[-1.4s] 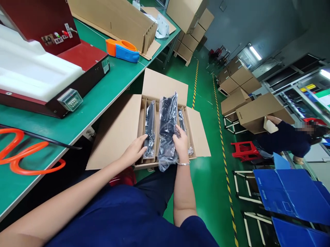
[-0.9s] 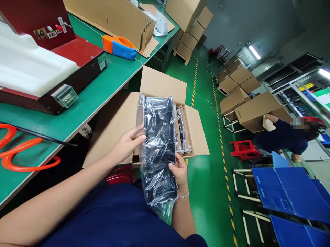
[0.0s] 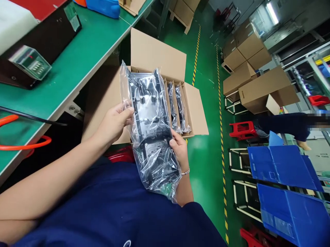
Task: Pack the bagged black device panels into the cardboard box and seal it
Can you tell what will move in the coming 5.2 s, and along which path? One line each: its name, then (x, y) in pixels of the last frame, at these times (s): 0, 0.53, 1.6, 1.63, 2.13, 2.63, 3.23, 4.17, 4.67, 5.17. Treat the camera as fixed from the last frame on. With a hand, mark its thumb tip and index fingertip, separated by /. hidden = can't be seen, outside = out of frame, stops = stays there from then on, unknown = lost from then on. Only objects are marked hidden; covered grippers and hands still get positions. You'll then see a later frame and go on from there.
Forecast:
bagged black device panel: (152, 130) (157, 127) (159, 107) (159, 107) (155, 104) stops
bagged black device panel: hidden hidden hidden hidden (164, 105) (173, 109) (154, 130) (150, 127) (149, 128) (158, 128)
left hand: (136, 109)/(135, 108) (142, 105)/(143, 100) (151, 131)/(158, 125) (151, 131)/(158, 126) (150, 129)/(156, 121) (150, 127)/(154, 119) (148, 109)/(147, 106) (140, 110)/(140, 107) (136, 103)/(142, 103) unknown
right hand: (169, 139)/(166, 128) (169, 133)/(169, 121) (167, 111)/(165, 103) (167, 111)/(165, 103) (160, 111)/(158, 107) (178, 112)/(179, 104) (169, 144)/(167, 136) (164, 144)/(165, 131) (170, 138)/(164, 127) (171, 133)/(169, 122)

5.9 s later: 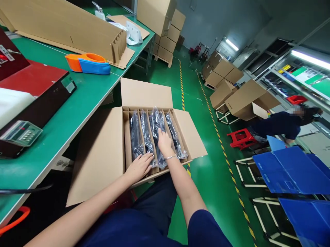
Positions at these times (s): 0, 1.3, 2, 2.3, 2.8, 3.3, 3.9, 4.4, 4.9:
bagged black device panel: hidden (166, 167) hidden outside (124, 231) (145, 209) (180, 152) (172, 136) (163, 144)
left hand: (150, 165)/(154, 158) (143, 153)/(144, 139) (130, 162)/(130, 148) (133, 163)/(133, 148) (134, 158)/(130, 148) (137, 152)/(133, 142) (146, 165)/(146, 153) (140, 166)/(143, 160) (140, 166)/(143, 160)
right hand: (162, 138)/(159, 130) (181, 163)/(181, 152) (161, 192)/(159, 179) (161, 191)/(161, 176) (164, 196)/(160, 170) (167, 187)/(161, 165) (182, 150)/(181, 139) (174, 135)/(170, 127) (173, 138)/(173, 132)

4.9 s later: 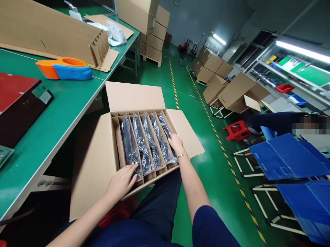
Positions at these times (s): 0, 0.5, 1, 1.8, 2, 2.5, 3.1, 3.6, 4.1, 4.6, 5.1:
bagged black device panel: (167, 132) (174, 131) (137, 193) (127, 203) (126, 201) (124, 195) (125, 185) (130, 183) (132, 181) (133, 179) (138, 180)
left hand: (136, 173)/(138, 166) (135, 173)/(138, 166) (111, 180)/(119, 153) (117, 183)/(115, 160) (115, 186)/(111, 158) (117, 186)/(110, 156) (110, 175)/(111, 160) (116, 170)/(117, 154) (118, 169)/(119, 153) (119, 167)/(120, 155) (124, 163)/(123, 147)
right hand: (168, 139)/(168, 133) (182, 138)/(180, 128) (161, 195)/(160, 180) (156, 205)/(153, 190) (156, 205)/(154, 190) (155, 203)/(153, 184) (160, 197)/(152, 177) (163, 193)/(155, 176) (165, 193)/(158, 177) (170, 201)/(161, 175) (158, 199)/(154, 176)

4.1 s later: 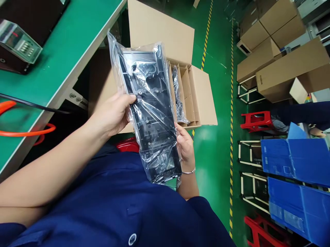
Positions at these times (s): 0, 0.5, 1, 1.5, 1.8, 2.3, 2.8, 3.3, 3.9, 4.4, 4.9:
bagged black device panel: (149, 115) (151, 112) (154, 118) (196, 98) (192, 98) (189, 95) (189, 96) (190, 96) (190, 98) (190, 97) (186, 100)
left hand: (137, 100)/(140, 86) (139, 96)/(140, 87) (144, 96)/(143, 84) (147, 120)/(150, 113) (146, 121)/(149, 113) (147, 121)/(149, 114) (150, 135)/(157, 131) (148, 132)/(157, 132) stops
right hand: (177, 136)/(172, 123) (180, 143)/(175, 123) (168, 139)/(168, 123) (201, 106)/(201, 93) (200, 104)/(197, 91) (189, 107)/(188, 99) (190, 109)/(188, 105) (197, 101)/(194, 100) (195, 101)/(194, 100) (198, 102)/(198, 101) (184, 117)/(185, 112)

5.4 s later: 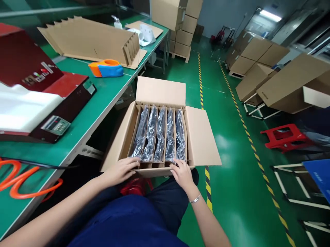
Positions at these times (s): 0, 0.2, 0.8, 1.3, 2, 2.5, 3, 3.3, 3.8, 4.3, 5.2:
bagged black device panel: (140, 134) (140, 134) (140, 136) (137, 127) (139, 125) (139, 127) (142, 130) (138, 125) (139, 123) (142, 127) (141, 126)
left hand: (133, 165)/(140, 163) (140, 131)/(142, 127) (147, 127)/(144, 121) (135, 119)/(131, 114) (134, 120)/(130, 113) (137, 120)/(134, 116) (143, 124)/(141, 120) (134, 120)/(130, 114) (132, 121)/(127, 113) (140, 122)/(139, 116) (140, 125)/(136, 120)

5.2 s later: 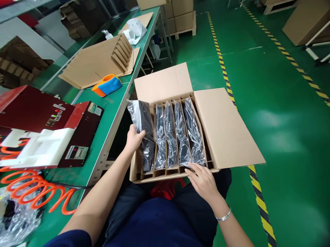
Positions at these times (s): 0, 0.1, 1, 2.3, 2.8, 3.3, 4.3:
bagged black device panel: (144, 134) (145, 135) (152, 141) stops
bagged black device panel: (160, 137) (160, 137) (161, 138) (160, 135) (166, 144) stops

